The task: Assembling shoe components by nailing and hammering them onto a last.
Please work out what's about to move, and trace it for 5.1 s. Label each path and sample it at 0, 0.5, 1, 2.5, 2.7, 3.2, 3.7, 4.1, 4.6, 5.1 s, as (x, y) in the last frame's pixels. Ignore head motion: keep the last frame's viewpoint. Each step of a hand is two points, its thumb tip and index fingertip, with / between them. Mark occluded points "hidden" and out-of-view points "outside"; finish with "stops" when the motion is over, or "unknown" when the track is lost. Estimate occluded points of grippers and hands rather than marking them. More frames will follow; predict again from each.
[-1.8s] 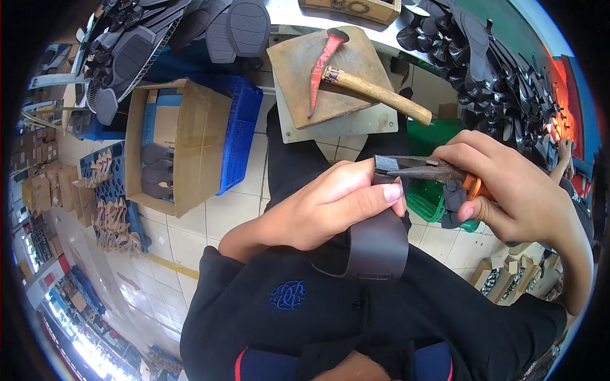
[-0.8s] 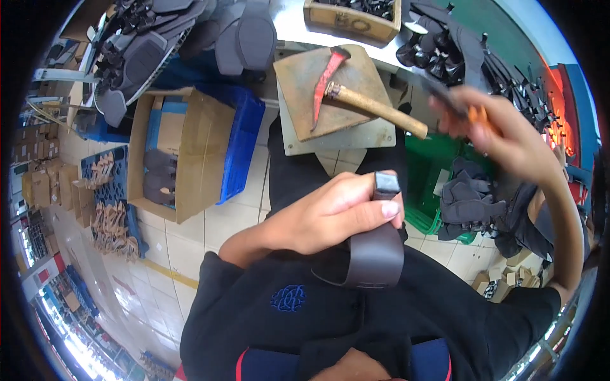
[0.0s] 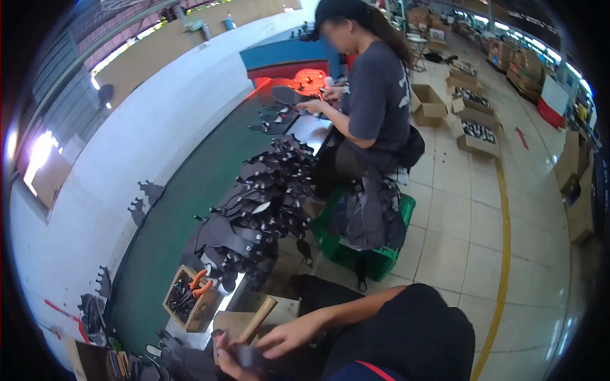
red-headed hammer with wooden handle: (250, 329) (250, 329) (250, 329) (315, 278) (318, 279) (325, 266) (324, 277) (310, 271) (265, 273) (230, 285)
dark heeled shoe sole: (248, 357) (367, 190) (384, 202) stops
dark heeled shoe sole: hidden hidden hidden (226, 232) (226, 232) (176, 292) (250, 351) stops
left hand: (221, 349)/(222, 333) (277, 307)/(263, 291) (255, 325)/(249, 314) (225, 245)/(213, 239) (265, 235)/(249, 221) (192, 277)/(185, 269) (220, 327)/(210, 319) (188, 304)/(186, 302) (190, 302)/(186, 302) (184, 309)/(177, 307)
right hand: (266, 358)/(266, 357) (370, 203)/(375, 194) (329, 230)/(333, 216) (317, 290)/(324, 292) (319, 291)/(328, 292) (324, 278)/(332, 278) (318, 289)/(326, 288) (307, 286)/(312, 284) (264, 289)/(271, 291) (228, 299)/(226, 300)

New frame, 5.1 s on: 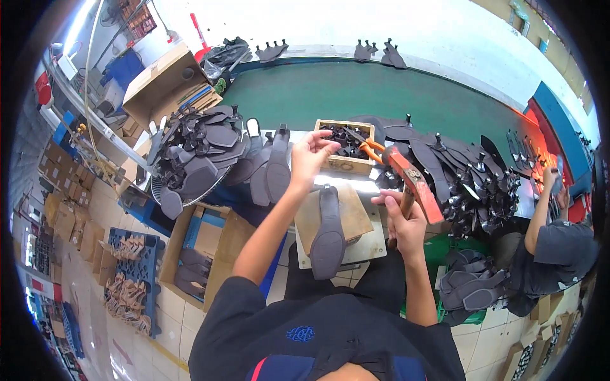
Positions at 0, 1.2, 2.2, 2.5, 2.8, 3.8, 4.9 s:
red-headed hammer with wooden handle: (408, 197) (390, 206) (341, 197) (381, 180) (368, 200) (354, 204) (343, 222)
dark heeled shoe sole: (329, 235) (335, 240) (343, 248) (343, 246) (342, 248) (344, 247) (347, 271)
small black heel tip: (317, 145) (359, 221) (342, 203) (338, 199) (338, 201) hidden (372, 227)
left hand: (336, 147)/(330, 137) (336, 197)/(331, 190) (339, 205)/(334, 198) (338, 207)/(339, 198) (339, 207)/(341, 198) (340, 219)/(332, 190) (354, 261)/(369, 251)
right hand: (390, 199)/(383, 195) (364, 226)/(365, 222) (344, 204)/(342, 197) (365, 206)/(366, 190) (362, 223)/(365, 198) (367, 223)/(368, 203) (379, 229)/(363, 228)

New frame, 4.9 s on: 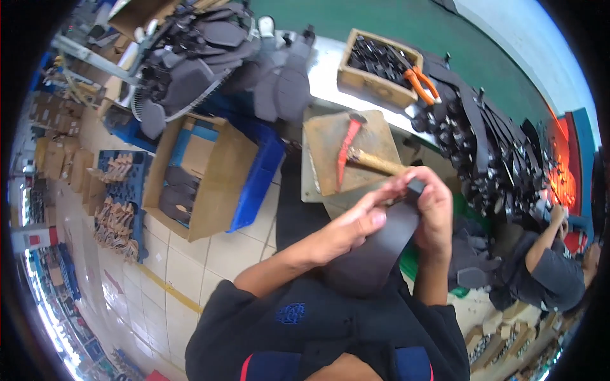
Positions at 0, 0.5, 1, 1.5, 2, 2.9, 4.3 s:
red-headed hammer with wooden handle: (365, 159) (365, 159) (365, 159) (365, 159) (423, 188) (446, 215) (386, 117)
dark heeled shoe sole: (381, 243) (274, 72) (268, 66) stops
dark heeled shoe sole: hidden (487, 145) (486, 138) (359, 190) (362, 158) (347, 170) (357, 189)
small black heel tip: hidden hidden hidden hidden hidden (389, 61) (356, 125)
left hand: (388, 227)/(400, 211) (265, 61)/(261, 47) (309, 85)/(309, 71) (364, 202)/(394, 154) (350, 108)/(329, 74) (384, 68)/(393, 65) (362, 137)/(355, 114)
right hand: (429, 195)/(404, 184) (468, 201)/(464, 189) (481, 159)/(487, 162) (417, 167)/(422, 132) (419, 200)/(425, 207) (430, 209)/(423, 219) (367, 131)/(366, 119)

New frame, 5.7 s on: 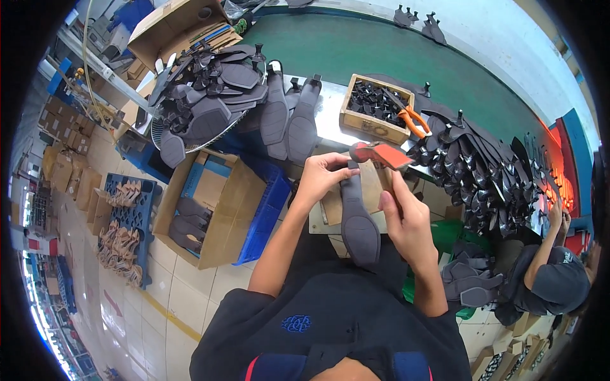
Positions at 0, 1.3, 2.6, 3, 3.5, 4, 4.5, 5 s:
red-headed hammer with wooden handle: (386, 170) (371, 175) (369, 188) stops
dark heeled shoe sole: (357, 219) (370, 270) (385, 320) (390, 308) (384, 303) (402, 258) (310, 121) (327, 112)
small black heel tip: (353, 165) (374, 227) hidden hidden (394, 263) hidden hidden hidden
left hand: (354, 172)/(354, 163) (372, 246)/(375, 237) (391, 298)/(400, 291) (398, 284)/(406, 284) (392, 274)/(397, 292) (394, 257)/(402, 242) (308, 115)/(305, 98) (319, 107)/(318, 93)
right hand: (380, 195)/(384, 164) (380, 191)/(379, 171) (395, 291)/(379, 271) (400, 272)/(389, 267) (400, 267)/(379, 258) (451, 213)/(449, 192) (477, 216)/(480, 204) (529, 161)/(532, 164)

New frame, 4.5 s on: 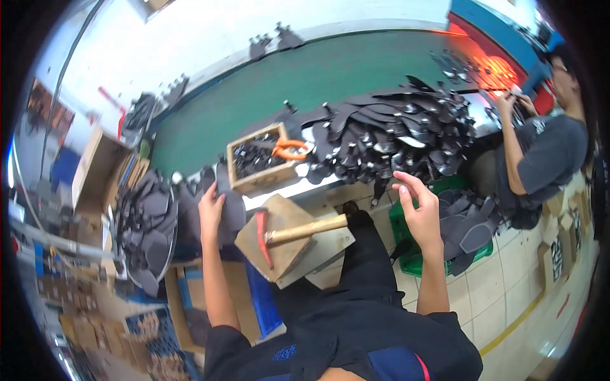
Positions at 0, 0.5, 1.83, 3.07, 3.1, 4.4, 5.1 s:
red-headed hammer with wooden handle: (288, 233) (288, 233) (408, 246) (337, 200) (336, 202) (313, 223) (324, 197)
dark heeled shoe sole: (422, 88) (429, 84) (279, 263) (279, 263) (279, 263) (279, 263) (280, 253)
small black heel tip: hidden hidden hidden (283, 214) (281, 220) (276, 245) hidden
left hand: (224, 196)/(215, 184) (222, 189)/(215, 179) (261, 184)/(252, 173) (272, 215)/(273, 206) (270, 222)/(271, 212) (271, 249)/(249, 231) (265, 226)/(254, 216)
right hand: (403, 186)/(399, 173) (434, 83)/(441, 82) (387, 250)/(396, 259) (297, 226)/(293, 196) (295, 227)/(292, 201) (282, 242)/(282, 234) (298, 206)/(297, 205)

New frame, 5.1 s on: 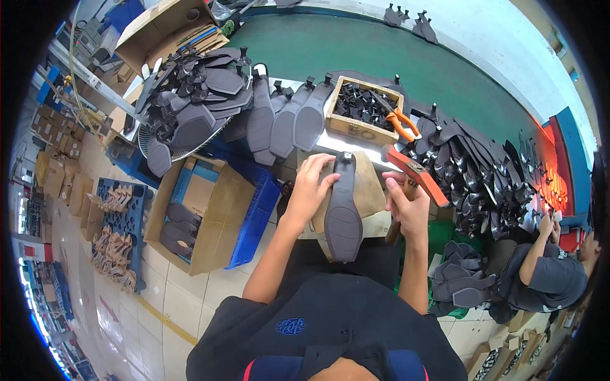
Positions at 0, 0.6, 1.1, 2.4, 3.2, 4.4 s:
red-headed hammer with wooden handle: (411, 186) (418, 194) (429, 202) (418, 208) (398, 174) (375, 163)
dark heeled shoe sole: (343, 210) (346, 214) (346, 214) (346, 214) (342, 211) (350, 222)
small black heel tip: hidden hidden hidden (384, 196) (361, 170) (346, 171)
left hand: (337, 174)/(332, 158) (340, 124)/(341, 118) (349, 109)/(347, 109) (378, 210)/(379, 188) (352, 167)/(345, 145) (347, 180)/(346, 167)
right hand: (389, 179)/(384, 176) (398, 188)/(392, 188) (412, 193)/(407, 191) (389, 208)/(387, 198) (371, 179)/(370, 170) (365, 174)/(362, 165)

